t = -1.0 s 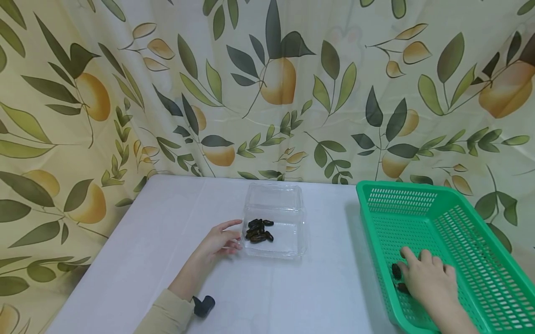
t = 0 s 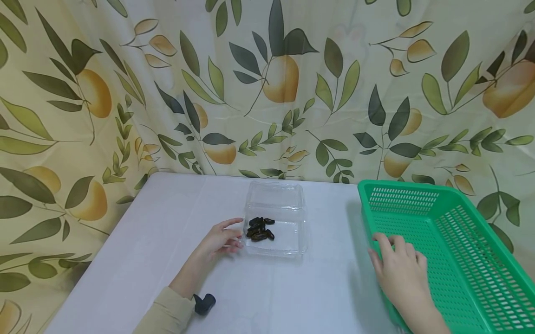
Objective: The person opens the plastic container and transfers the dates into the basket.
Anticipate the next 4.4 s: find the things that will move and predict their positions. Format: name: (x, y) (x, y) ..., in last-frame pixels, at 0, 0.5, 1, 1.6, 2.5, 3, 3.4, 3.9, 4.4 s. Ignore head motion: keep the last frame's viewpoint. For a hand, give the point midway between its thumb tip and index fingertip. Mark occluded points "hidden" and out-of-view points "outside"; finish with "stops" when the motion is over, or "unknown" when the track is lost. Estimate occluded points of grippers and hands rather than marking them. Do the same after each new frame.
dark brown date: (270, 235) (270, 235) (270, 235) (270, 235) (270, 234) (270, 233) (270, 231) (272, 223) (288, 218)
right hand: (378, 246) (333, 238) (300, 228) (284, 226) (280, 234) (282, 233) (281, 231) (284, 223) (300, 221)

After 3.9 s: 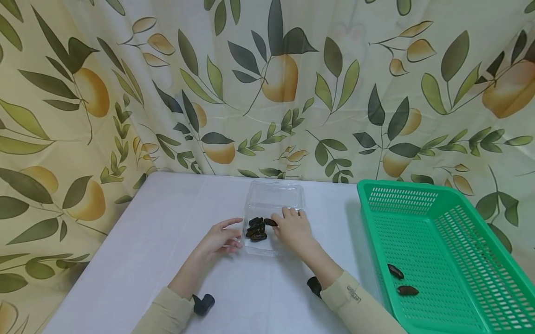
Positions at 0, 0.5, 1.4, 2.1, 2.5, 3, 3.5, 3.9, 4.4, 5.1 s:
dark brown date: (271, 223) (287, 218) (342, 229) (387, 240) (410, 246) (427, 256) (429, 262) (410, 274) stops
right hand: (283, 224) (299, 221) (353, 235) (397, 246) (418, 252) (434, 261) (437, 266) (437, 265) (410, 249) (346, 236)

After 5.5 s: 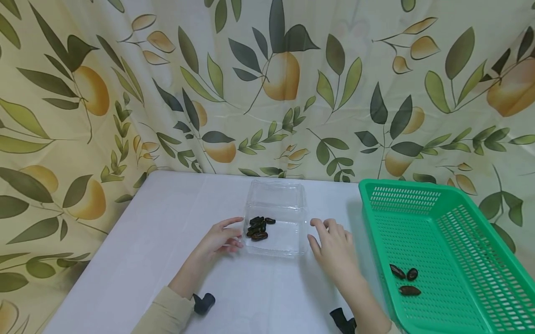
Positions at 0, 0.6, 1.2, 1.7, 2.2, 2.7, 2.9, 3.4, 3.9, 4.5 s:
dark brown date: (260, 237) (260, 237) (260, 237) (260, 236) (260, 236) (260, 232) (261, 228) (278, 217) (312, 222) (367, 233)
right hand: (319, 231) (285, 231) (273, 234) (271, 236) (273, 236) (273, 232) (274, 228) (293, 221) (327, 228) (380, 239)

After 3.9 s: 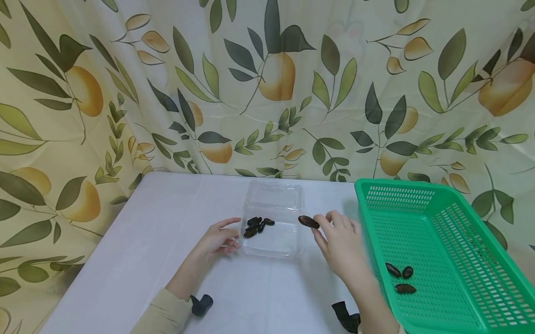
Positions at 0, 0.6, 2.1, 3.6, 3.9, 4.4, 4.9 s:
dark brown date: (308, 222) (363, 232) (415, 270) stops
right hand: (324, 227) (376, 238) (445, 270) (331, 233) (308, 225) (284, 221) (275, 223)

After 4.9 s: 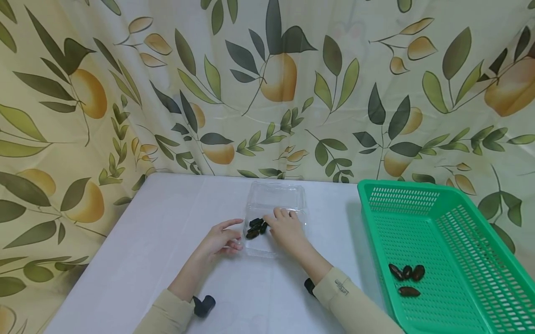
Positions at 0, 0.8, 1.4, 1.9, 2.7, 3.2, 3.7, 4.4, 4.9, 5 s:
dark brown date: (263, 228) (264, 230) (263, 226) (278, 228) (309, 232) (356, 245) (389, 251) (433, 257) (444, 267) (445, 271)
right hand: (277, 224) (277, 227) (274, 225) (274, 224) (322, 236) (365, 246) (399, 255) (442, 262) (455, 270) (455, 270)

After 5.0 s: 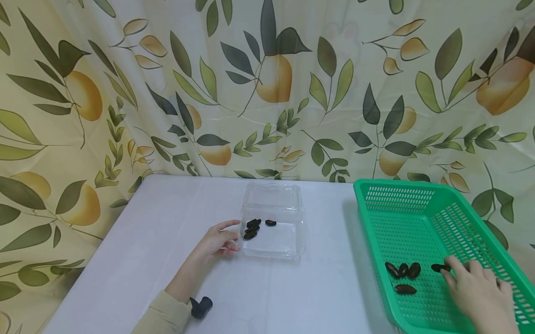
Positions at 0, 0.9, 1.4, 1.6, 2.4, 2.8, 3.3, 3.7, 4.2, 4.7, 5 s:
dark brown date: (440, 268) (425, 279) stops
right hand: (450, 268) (424, 248) (380, 237) (360, 237) (311, 225) (293, 219) (283, 222) stops

